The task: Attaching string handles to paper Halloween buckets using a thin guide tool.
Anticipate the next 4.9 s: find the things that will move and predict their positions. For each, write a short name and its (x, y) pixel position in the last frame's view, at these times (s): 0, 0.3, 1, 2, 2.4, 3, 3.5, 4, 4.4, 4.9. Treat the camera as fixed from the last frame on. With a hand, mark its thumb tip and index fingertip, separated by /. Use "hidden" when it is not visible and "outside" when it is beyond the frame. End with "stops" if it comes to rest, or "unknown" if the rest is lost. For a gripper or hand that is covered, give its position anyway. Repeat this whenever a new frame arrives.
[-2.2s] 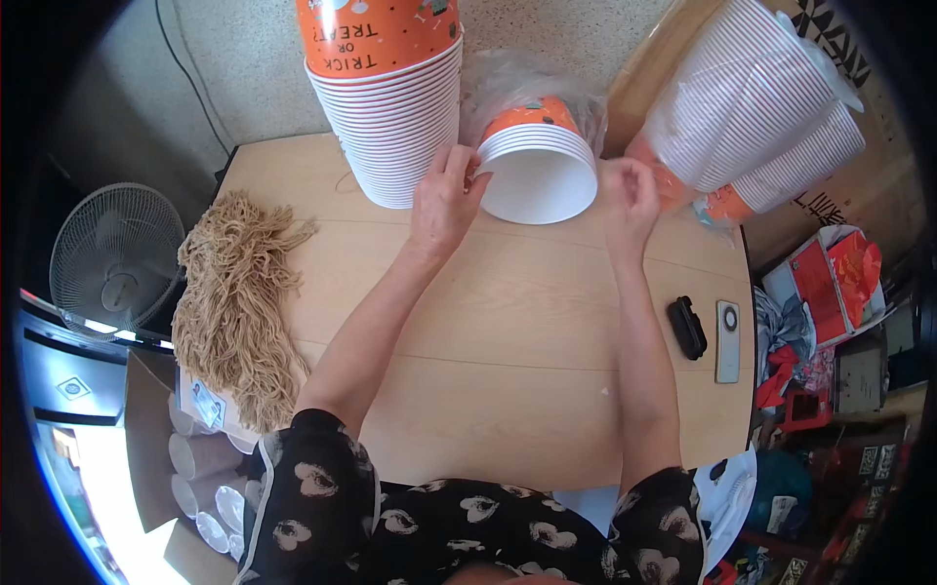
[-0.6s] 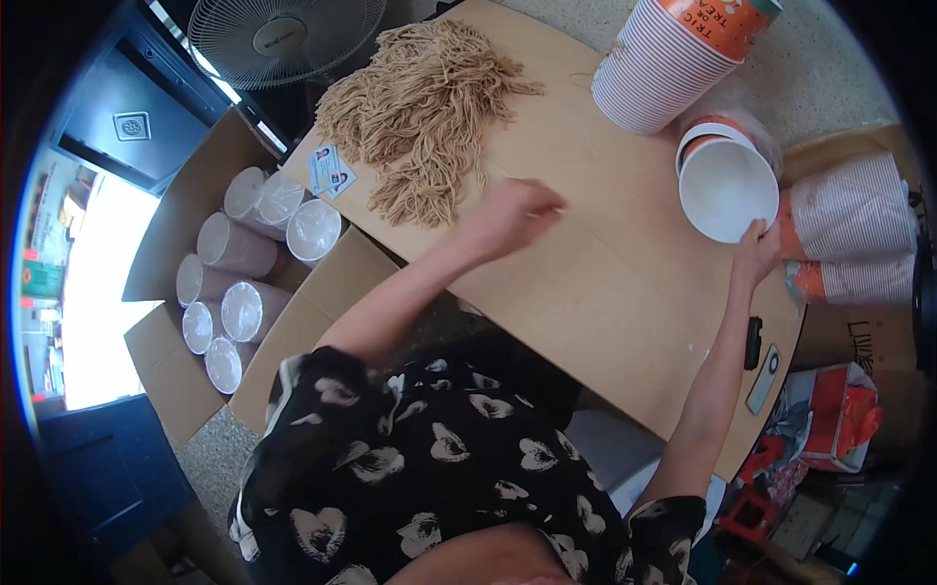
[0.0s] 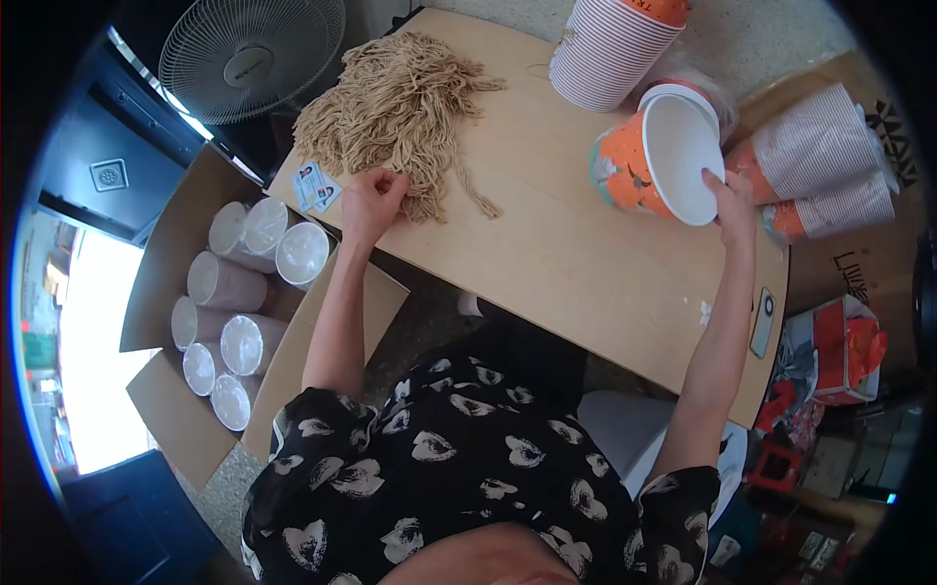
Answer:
orange Halloween paper bucket: (662, 162) (629, 208) (621, 233) (621, 233) (621, 233) (626, 240) (613, 246) (613, 246) (618, 249) (623, 245)
piece of tan twine: (398, 184) (414, 225) (527, 339) (555, 365) (564, 363) (608, 307) (598, 308) (600, 305) (606, 304) (603, 297)
left hand: (402, 180)/(393, 184) (419, 214)/(423, 218) (521, 353)/(530, 331) (556, 349)/(558, 341) (564, 290)/(589, 272) (600, 270)/(614, 266) (583, 284)/(597, 281) (584, 285)/(599, 280) (603, 285)/(619, 273) (604, 289)/(601, 288)
right hand: (709, 169)/(702, 172) (674, 214)/(673, 226) (545, 334)/(527, 332) (577, 336)/(568, 326) (615, 339)/(602, 336) (611, 316)/(592, 325) (598, 319)/(583, 326) (602, 312)/(584, 319) (609, 312)/(592, 314) (597, 303)/(588, 299)

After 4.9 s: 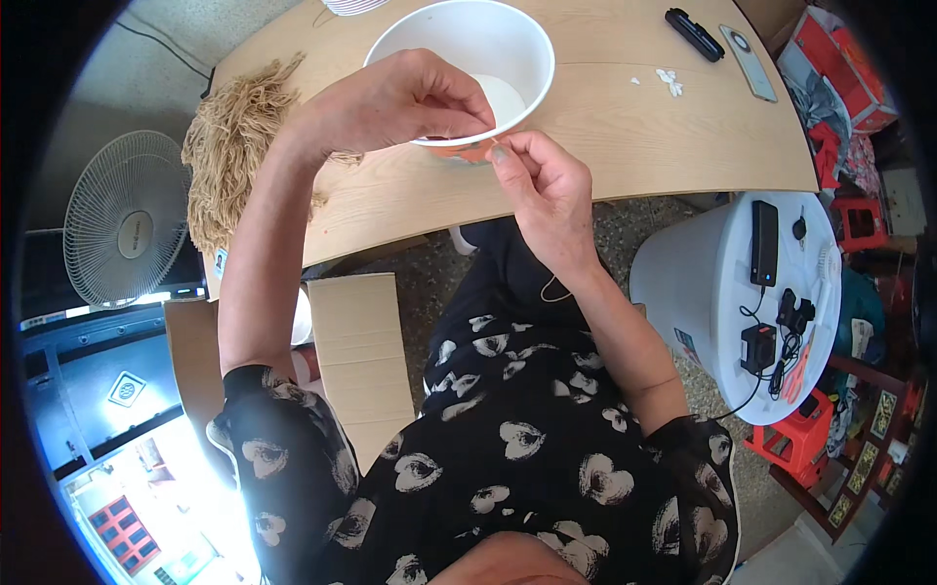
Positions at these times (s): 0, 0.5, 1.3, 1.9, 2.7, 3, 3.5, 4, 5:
orange Halloween paper bucket: (471, 73) (467, 69) (415, 63) (385, 106) (387, 101) (391, 100) (393, 99) (379, 105) (379, 105)
piece of tan twine: (495, 140) (497, 111) (531, 90) (557, 84) (565, 97) (561, 105) (564, 105) (562, 98) (556, 105)
left hand: (481, 132)/(486, 134) (481, 94)/(488, 99) (519, 133)/(545, 69) (515, 102)/(522, 67) (532, 89)/(543, 104) (528, 97)/(537, 109) (528, 96)/(533, 105) (518, 83)/(530, 88) (514, 86)/(525, 87)
right hand: (493, 153)/(485, 157) (504, 127)/(501, 112) (543, 95)/(535, 88) (547, 59)/(537, 59) (587, 79)/(579, 84) (577, 90)/(569, 88) (582, 85)/(568, 82) (566, 125)/(570, 89) (560, 122)/(555, 107)

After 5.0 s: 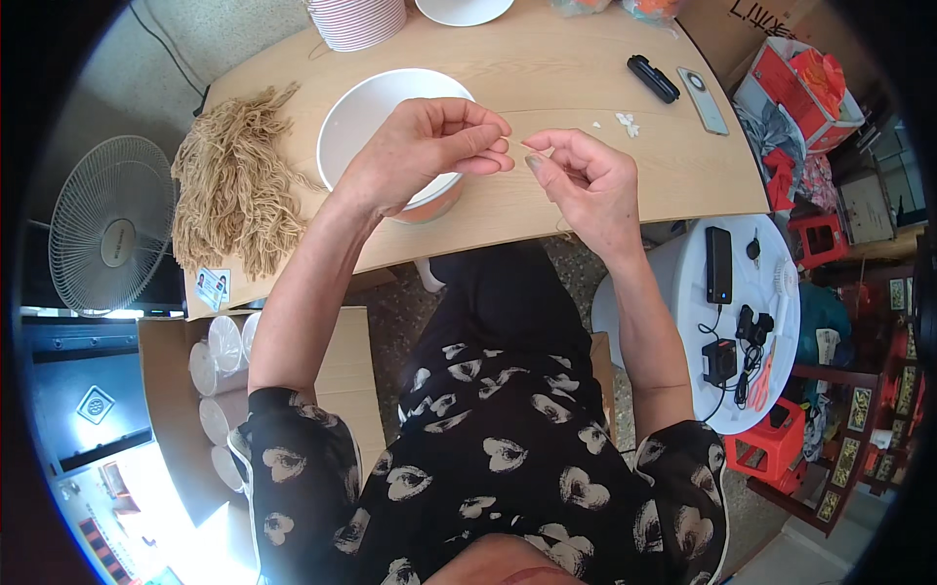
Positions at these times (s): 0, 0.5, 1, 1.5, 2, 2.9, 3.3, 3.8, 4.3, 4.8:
piece of tan twine: (530, 148) (525, 143) (525, 139) (521, 143) (510, 141) (510, 124) (489, 128) (491, 145) (491, 178) (490, 179)
left hand: (497, 130)/(504, 132) (506, 137)/(509, 140) (509, 133)/(510, 141) (494, 134)/(505, 133) (492, 143)/(505, 107) (490, 146)/(488, 145) (474, 126)/(481, 127) stops
right hand: (533, 163)/(529, 149) (538, 148)/(534, 141) (548, 135)/(527, 141) (537, 140)/(533, 139) (516, 137)/(512, 134) (525, 97)/(506, 90) (529, 104)/(528, 93) (489, 149)/(500, 136) (495, 141)/(497, 134) (497, 142)/(503, 136)

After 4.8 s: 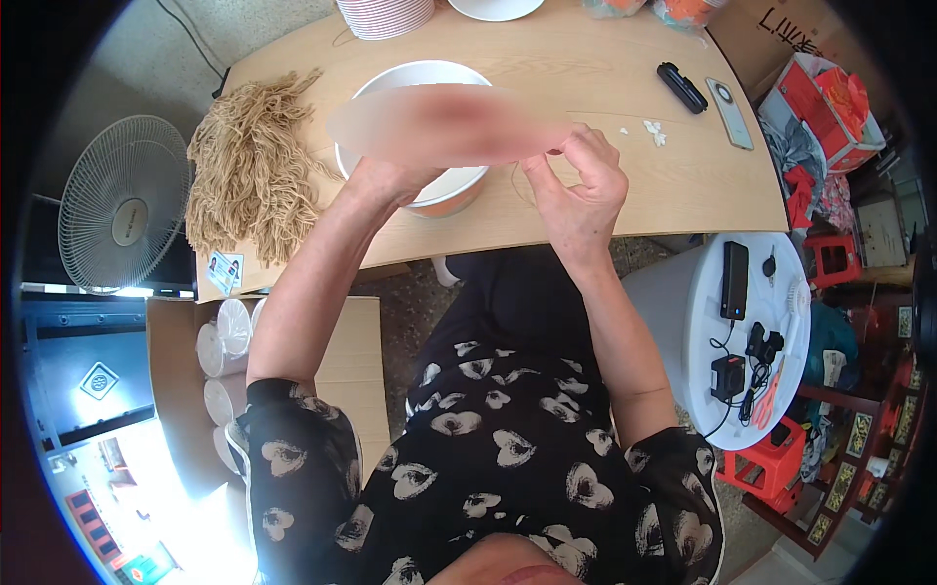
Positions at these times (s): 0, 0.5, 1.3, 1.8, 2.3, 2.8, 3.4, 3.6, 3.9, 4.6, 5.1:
left hand: (510, 124)/(509, 124) (512, 132)/(510, 130) (516, 140)/(517, 131) (513, 135)/(517, 133) (510, 146)/(511, 134) (512, 152)/(510, 143) (518, 154)/(516, 145) (516, 154)/(515, 142) (514, 154)/(521, 121) (524, 154)/(521, 141) (522, 161)/(521, 149)
right hand: (525, 144)/(532, 138) (528, 139)/(529, 135) (540, 136)/(530, 134) (529, 140)/(530, 132) (535, 140)/(529, 130) (534, 145)/(528, 139) (531, 143)/(526, 136) (536, 139)/(529, 138) (548, 132)/(537, 134) (547, 138)/(538, 142) (541, 143)/(532, 146)

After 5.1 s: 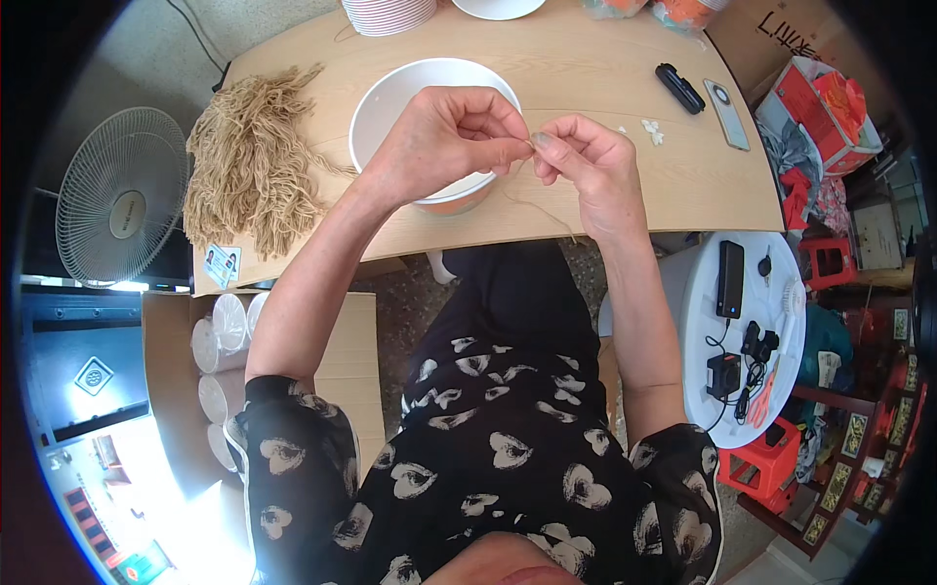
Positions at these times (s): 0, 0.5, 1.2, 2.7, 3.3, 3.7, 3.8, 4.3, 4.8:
orange Halloween paper bucket: (433, 136) (444, 135) (408, 143) (472, 114) (430, 94) (432, 93) (432, 93) (432, 93) (465, 105)
piece of tan twine: (517, 173) (521, 179) (589, 155) (460, 190) (441, 192) (465, 201) (439, 150) (419, 176) (406, 90)
left hand: (521, 154)/(521, 142) (528, 158)/(531, 145) (555, 168)/(556, 161) (406, 74)/(416, 50) (393, 49)/(402, 20) (479, 100)/(498, 68) (495, 219)/(518, 187) (422, 274)/(428, 262) (367, 166)/(363, 157)
right hand: (540, 136)/(532, 140) (555, 125)/(549, 129) (604, 168)/(596, 170) (482, 293)/(471, 295) (488, 287)/(480, 290) (507, 298)/(503, 293) (508, 290)/(503, 288) (467, 277)/(463, 272) (462, 156)/(453, 141)

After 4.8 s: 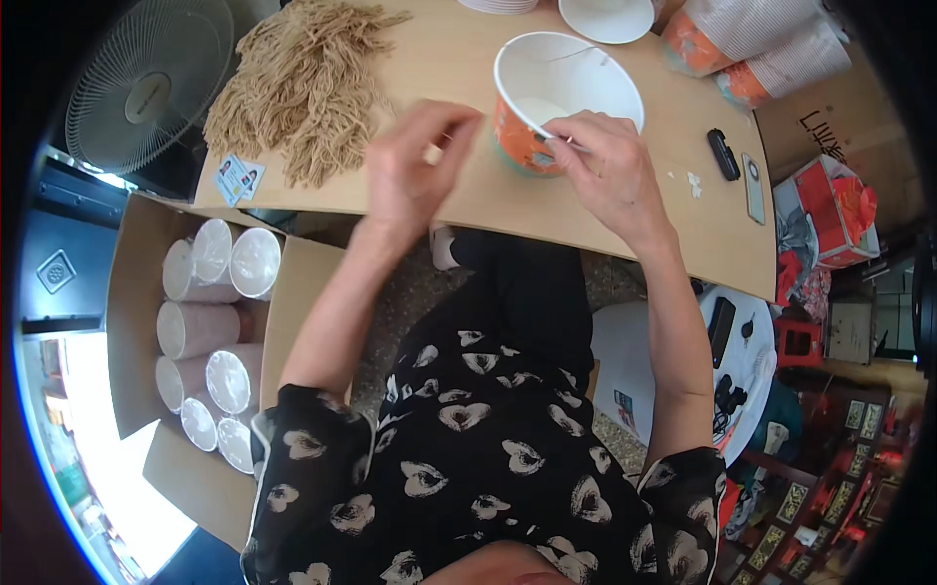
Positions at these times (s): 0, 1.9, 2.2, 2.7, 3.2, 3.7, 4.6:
orange Halloween paper bucket: (562, 102) (564, 102) (561, 101) (573, 108) (578, 112) (561, 119) (567, 121)
piece of tan twine: (534, 66) (473, 71) (534, 67) (541, 78) (569, 92) (574, 118) (582, 99)
left hand: (467, 121)/(468, 111) (455, 76)/(458, 66) (533, 24)/(543, 17) (548, 53)/(572, 36) (570, 61)/(584, 59) (550, 130)/(554, 121) (562, 128)/(560, 134)
right hand: (558, 148)/(553, 131) (551, 99)/(552, 101) (541, 99)/(542, 101) (567, 109)/(562, 106) (573, 115)/(558, 117) (595, 105)/(576, 109) (584, 147)/(590, 147)

